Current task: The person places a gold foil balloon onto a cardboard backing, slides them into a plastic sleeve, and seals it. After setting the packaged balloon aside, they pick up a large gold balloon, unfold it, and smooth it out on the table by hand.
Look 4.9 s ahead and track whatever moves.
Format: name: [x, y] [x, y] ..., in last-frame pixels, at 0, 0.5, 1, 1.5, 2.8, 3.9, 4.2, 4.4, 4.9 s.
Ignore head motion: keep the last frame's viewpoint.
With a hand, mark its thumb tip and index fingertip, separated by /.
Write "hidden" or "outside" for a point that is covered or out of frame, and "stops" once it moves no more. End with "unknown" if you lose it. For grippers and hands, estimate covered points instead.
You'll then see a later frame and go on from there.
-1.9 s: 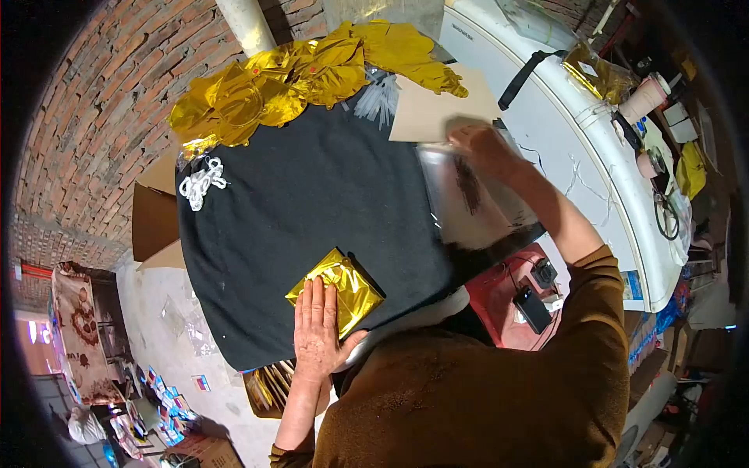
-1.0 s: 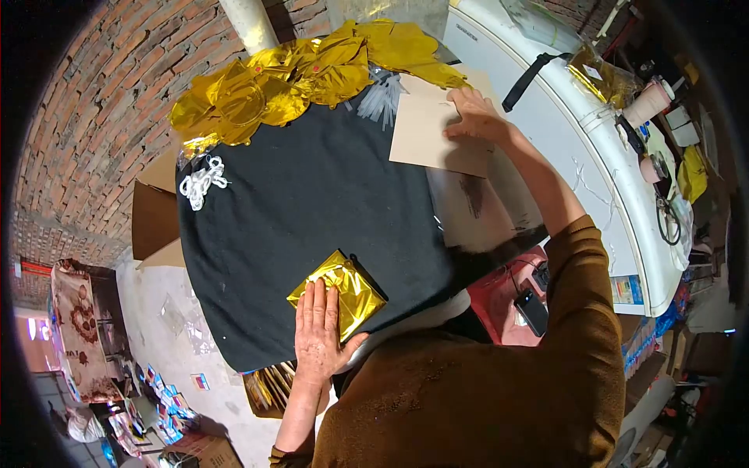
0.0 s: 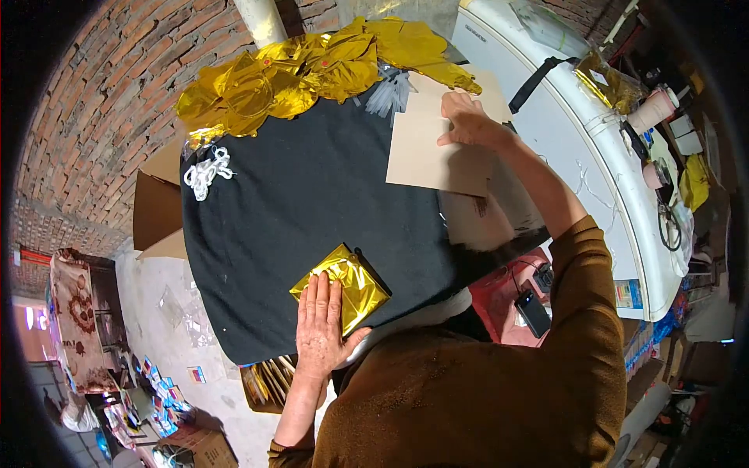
cardboard backing card with FALL print: [439, 152] [432, 156] [431, 158] [427, 165] [434, 180] [405, 153] [352, 150] [315, 169] [297, 222]
right hand: [443, 144]/[448, 111] [435, 145]/[447, 125] [418, 160]/[438, 126] [407, 172]/[412, 130] [441, 171]/[455, 138] [427, 111]/[428, 111] [365, 100]/[367, 92] [298, 129]/[301, 121] [263, 193]/[264, 189]

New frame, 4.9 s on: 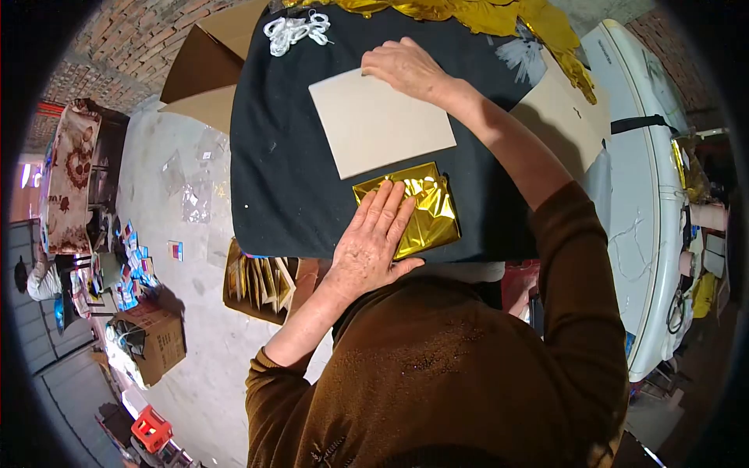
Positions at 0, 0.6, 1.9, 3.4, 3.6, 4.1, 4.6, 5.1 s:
folded gold foil balloon: [407, 211] [407, 211] [401, 226] [355, 247] [351, 245] [345, 248] [349, 229] [376, 195]
small white ribbon coil: hidden hidden hidden [320, 33] [321, 34] [321, 35] [368, 121] [373, 128]
right hand: [366, 72]/[367, 68] [449, 213]/[450, 190] [446, 251]/[437, 238] [321, 48]/[325, 41] [341, 43]/[344, 39] [325, 41]/[328, 39] [390, 121]/[383, 115] [411, 147]/[393, 151]

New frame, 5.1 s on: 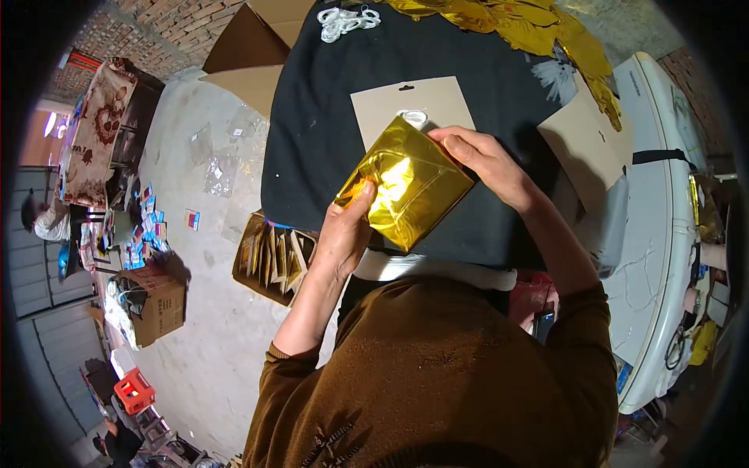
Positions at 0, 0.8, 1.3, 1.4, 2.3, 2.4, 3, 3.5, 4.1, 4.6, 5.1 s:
folded gold foil balloon: [405, 184] [425, 153] [417, 126] [418, 125] [419, 122] [417, 123] [418, 127] [419, 123] stops
left hand: [370, 182]/[381, 172] [395, 140]/[403, 143] [389, 110]/[388, 123] [389, 108]/[383, 122] [438, 126]/[424, 92] [444, 133]/[431, 99] [446, 138]/[434, 104] stops
right hand: [445, 139]/[427, 143] [453, 131]/[450, 138] [450, 97]/[449, 107] [450, 97]/[451, 108] [444, 99]/[451, 105] [445, 99]/[452, 105] [454, 97]/[457, 102] [467, 126]/[463, 119] [486, 132]/[461, 118] [481, 126]/[461, 122] [465, 137]/[454, 131]

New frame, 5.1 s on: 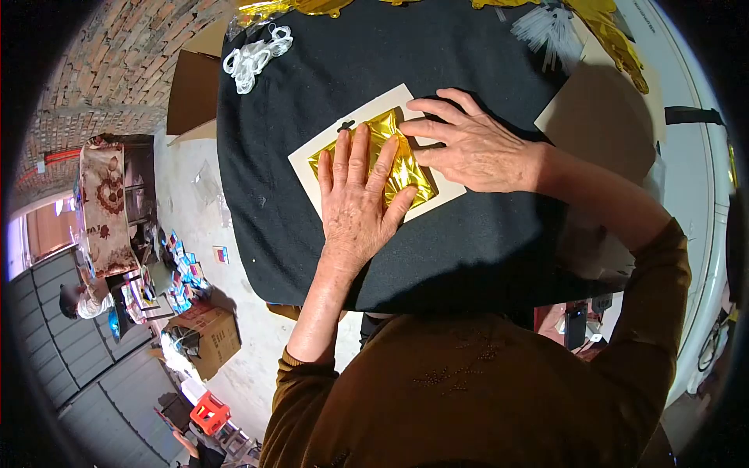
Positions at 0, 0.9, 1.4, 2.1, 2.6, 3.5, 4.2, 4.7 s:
folded gold foil balloon: [374, 167] [371, 168] [369, 171] [364, 168] [360, 181] [359, 179] [363, 181] [366, 177]
cardboard backing card with FALL print: [377, 161] [372, 163] [371, 167] [364, 171] [363, 183] [368, 175] [369, 175] [372, 171]
left hand: [417, 188]/[392, 139] [419, 188]/[391, 138] [420, 190]/[390, 137] [415, 191]/[378, 134] [355, 183]/[324, 144] [313, 201]/[307, 179] [320, 198]/[317, 176] [319, 169]/[310, 167]
right hand: [436, 166]/[421, 160] [410, 172]/[390, 119] [415, 203]/[396, 138] [342, 157]/[353, 98] [339, 163]/[348, 102] [345, 163]/[341, 115] [341, 191]/[317, 155] [343, 195]/[319, 159]

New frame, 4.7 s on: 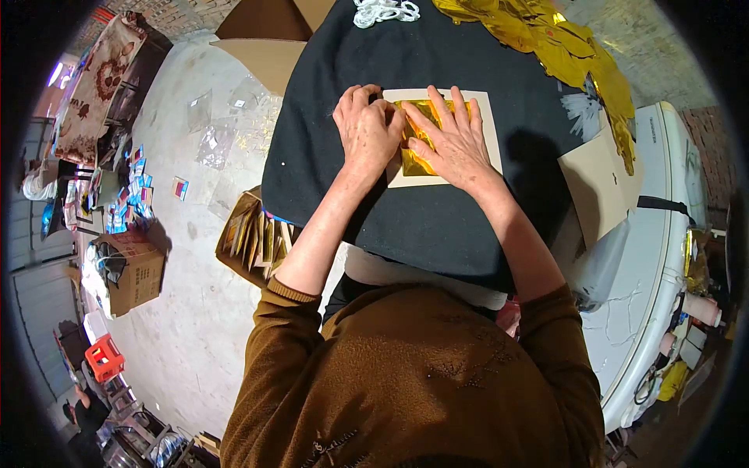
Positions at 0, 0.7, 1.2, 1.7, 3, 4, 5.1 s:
folded gold foil balloon: [435, 138] [436, 138] [442, 138] [442, 140] [454, 235] [456, 229] [471, 235]
cardboard backing card with FALL print: [441, 136] [440, 137] [445, 137] [443, 139] [457, 231] [459, 225] [476, 233]
left hand: [401, 113]/[389, 109] [404, 131]/[414, 97] [404, 123]/[413, 92] [431, 121]/[426, 91] [408, 266]/[453, 252] [416, 239]/[444, 217] [456, 310]/[500, 240]
right hand: [408, 143]/[405, 106] [410, 144]/[412, 111] [408, 145]/[419, 101] [414, 148]/[428, 117] [436, 235]/[447, 191] [441, 292]/[466, 228] [462, 252]/[469, 228]

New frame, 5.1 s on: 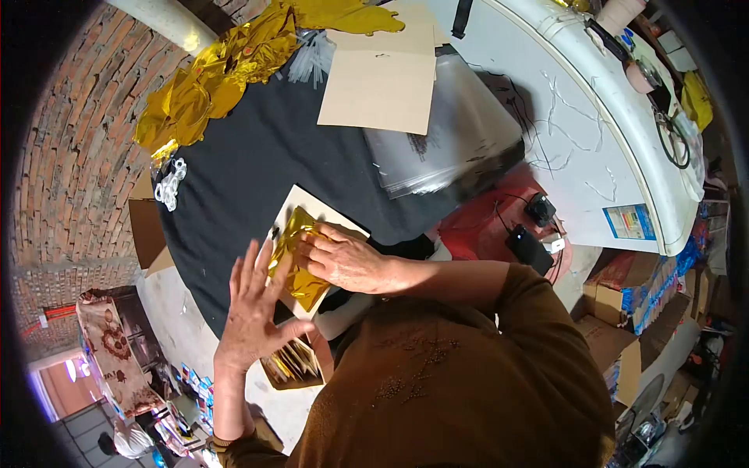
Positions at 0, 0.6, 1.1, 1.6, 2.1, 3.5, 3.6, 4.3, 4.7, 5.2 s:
cardboard backing card with FALL print: [311, 249] [302, 244] [302, 243] [304, 250] [305, 252] [301, 253] [300, 252] [315, 159] [320, 143] [325, 146]
clear plastic sleeve: hidden [451, 128] [461, 131] [254, 141] [230, 189] [237, 193] [239, 194] [253, 243] [263, 247] [262, 263]
left hand: [315, 324]/[289, 255] [418, 187]/[419, 161] [423, 188]/[420, 174] [228, 166]/[231, 167] [194, 211]/[200, 214] [270, 179]/[257, 156] [254, 191]/[244, 171] [264, 248]/[256, 228] [288, 269]/[278, 243] [293, 245]/[273, 247]
right hand: [318, 271]/[301, 254] [312, 273]/[297, 252] [313, 272]/[296, 249] [323, 264]/[296, 253] [321, 264]/[296, 255] [319, 266]/[296, 255] [320, 267]/[296, 255] [336, 203]/[334, 183] [340, 186]/[344, 164] [347, 194]/[351, 164]

